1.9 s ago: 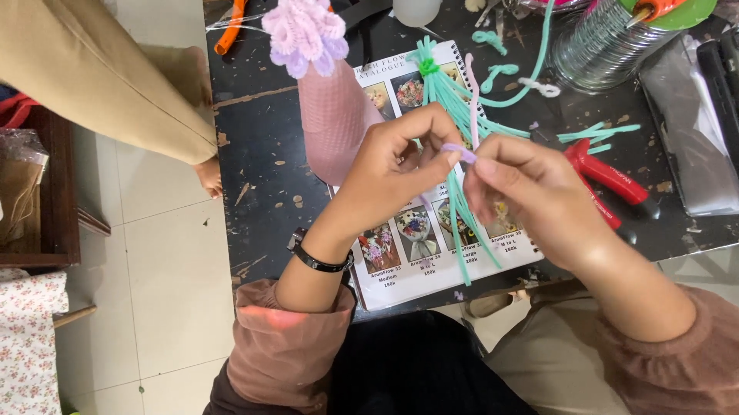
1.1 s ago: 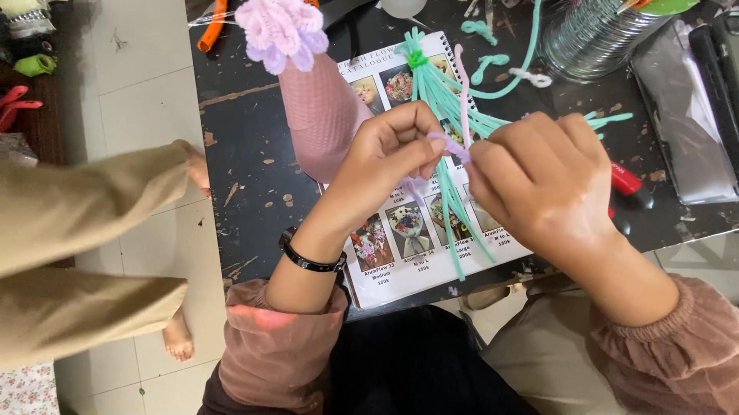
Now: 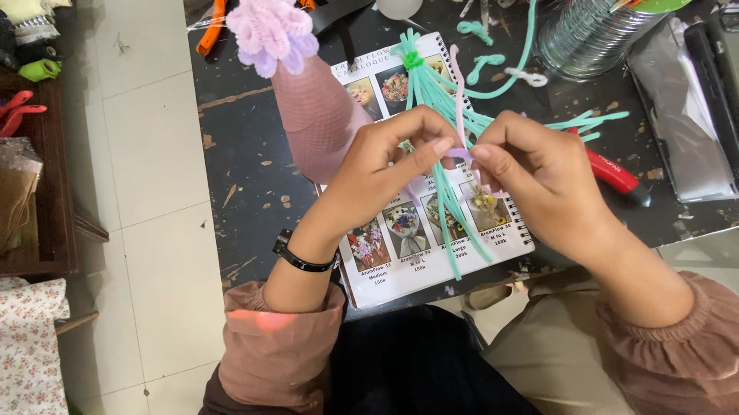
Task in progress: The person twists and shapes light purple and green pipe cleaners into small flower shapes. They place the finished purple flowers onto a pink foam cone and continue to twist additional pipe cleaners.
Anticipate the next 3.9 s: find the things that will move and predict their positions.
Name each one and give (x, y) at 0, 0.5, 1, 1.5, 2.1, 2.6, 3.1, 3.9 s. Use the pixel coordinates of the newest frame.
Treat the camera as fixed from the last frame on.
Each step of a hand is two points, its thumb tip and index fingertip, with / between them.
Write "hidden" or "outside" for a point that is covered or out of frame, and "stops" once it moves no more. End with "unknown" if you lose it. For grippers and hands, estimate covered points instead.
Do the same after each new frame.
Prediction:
short light purple pipe cleaner petal: (460, 153) (455, 150) (460, 144) (456, 155) (369, 22) outside outside hidden
left hand: (448, 143)/(457, 150) (455, 156)/(458, 148) (449, 143)/(453, 144) (454, 164)/(453, 158) (121, 135)/(163, 128) (165, 93)/(179, 82) (169, 94)/(179, 86) (211, 100)/(212, 88)
right hand: (476, 148)/(483, 171) (474, 145)/(479, 159) (475, 135)/(477, 145) (460, 150)/(464, 148) (446, 142)/(447, 137) outside outside (406, 30)/(401, 32)

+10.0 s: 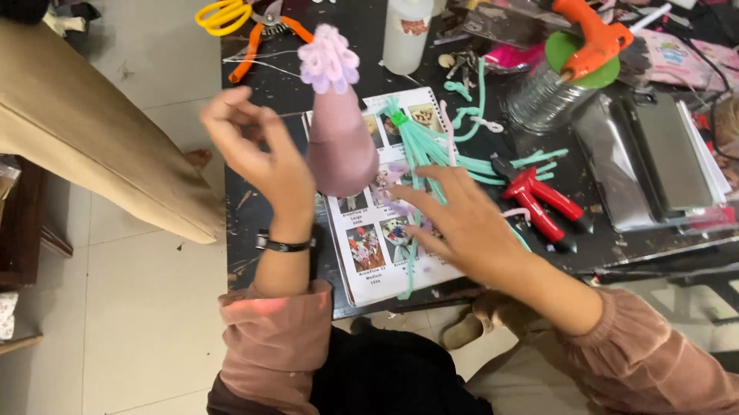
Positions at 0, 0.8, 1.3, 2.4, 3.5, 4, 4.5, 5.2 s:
bundle of mint green pipe cleaners: (427, 153) (427, 153) (425, 164) (444, 153) (444, 144) (449, 139) (441, 137) (441, 137)
pale pink pipe cleaner: (450, 144) (450, 144) (446, 156) (462, 137) (474, 112) stops
bent purple pipe cleaner scrap: (421, 234) (421, 234) hidden (455, 195) (453, 201) (442, 202) stops
left hand: (261, 110)/(243, 93) (304, 126)/(304, 119) (311, 128)/(317, 122) (314, 124)/(328, 122) stops
right hand: (405, 229)/(395, 190) (446, 200)/(433, 200) (414, 227)/(440, 228) (467, 202)/(479, 195) (474, 215)/(471, 206) (478, 194)/(472, 183) (463, 201)/(445, 180) (462, 201)/(445, 182)

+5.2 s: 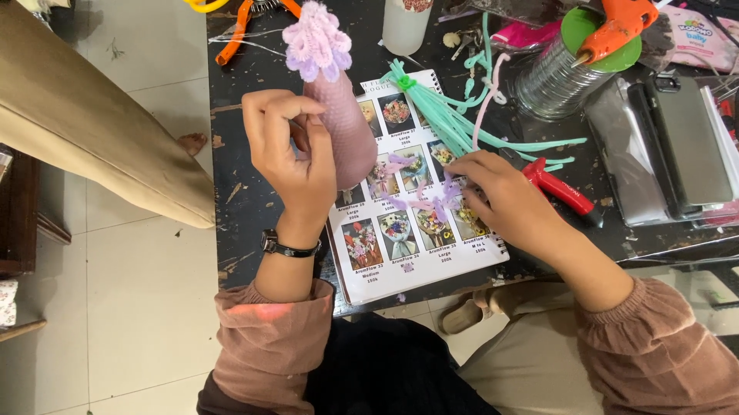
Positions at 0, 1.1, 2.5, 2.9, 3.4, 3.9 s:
bent purple pipe cleaner scrap: (446, 196) (437, 201) (435, 214) stops
left hand: (307, 109)/(322, 111) (305, 109)/(320, 113) (291, 106)/(307, 106) (236, 97)/(232, 84) (231, 101)/(226, 91) (218, 103)/(215, 90)
right hand: (467, 192)/(449, 171) (462, 202)/(450, 180) (495, 126)/(488, 112) (444, 140)/(455, 152) (450, 30)/(444, 17) outside

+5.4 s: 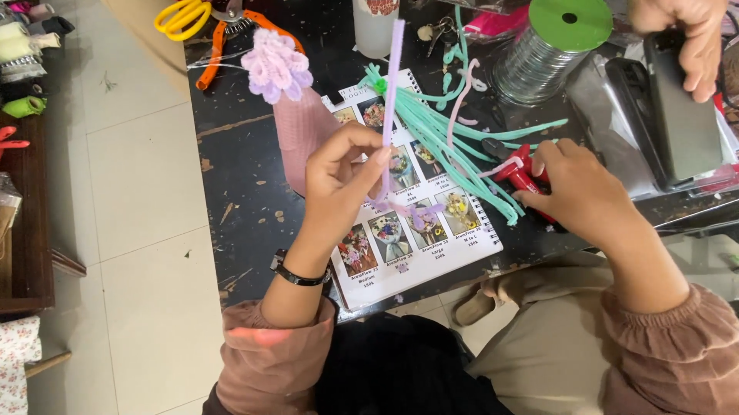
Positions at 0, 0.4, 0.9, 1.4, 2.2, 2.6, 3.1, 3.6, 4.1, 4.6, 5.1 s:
red-handled pliers: (522, 175) (553, 162) (490, 199) (476, 192) (561, 194) stops
long light purple pipe cleaner: (389, 115) (402, 118) (427, 145) (420, 143) (443, 177) (435, 180) (430, 179) (442, 168) (452, 164) (452, 176) (462, 211)
left hand: (386, 151)/(390, 151) (395, 157)/(399, 148) (417, 174)/(418, 175) (406, 168)/(406, 173) (437, 192)/(434, 194) (428, 183)/(427, 181) (425, 171)/(422, 161) (433, 181)/(434, 153) (442, 190)/(443, 151) (439, 195)/(449, 160) (438, 230)/(452, 210)
right hand: (522, 198)/(540, 179) (561, 171)/(556, 183) (496, 212)/(487, 212) (475, 214)/(488, 212) (464, 183)/(456, 161) (440, 185)/(437, 174) (428, 198)/(443, 177) (445, 180)/(459, 161) (449, 176)/(462, 149) (465, 166)/(466, 156) (472, 217)/(459, 206)

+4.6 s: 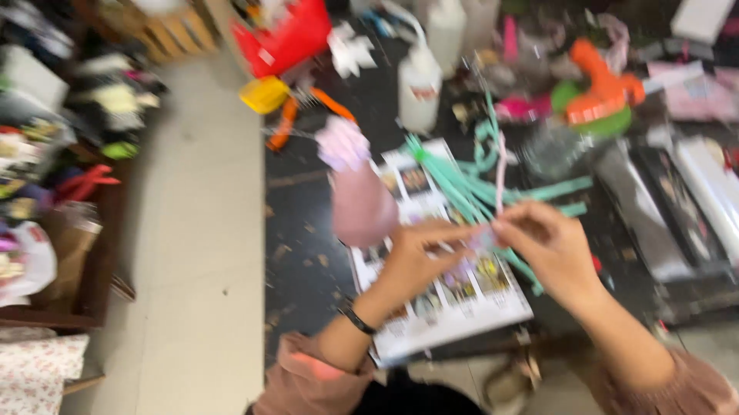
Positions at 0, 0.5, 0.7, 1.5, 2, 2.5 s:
red-handled pliers: (596, 265) (596, 265) (596, 265) (535, 238) (539, 241) (575, 241)
long light purple pipe cleaner: (483, 237) (490, 269) (491, 284) (458, 210) (434, 205) (448, 212)
left hand: (470, 253)/(479, 223) (468, 284)/(481, 267) (468, 295)/(481, 283) (457, 237)/(458, 221) (442, 220)/(431, 217) (453, 227)/(452, 221)
right hand: (495, 229)/(496, 221) (500, 275)/(488, 264) (501, 298)/(489, 275) (509, 249)/(531, 227) (539, 274)/(557, 256) (580, 235)/(558, 234)

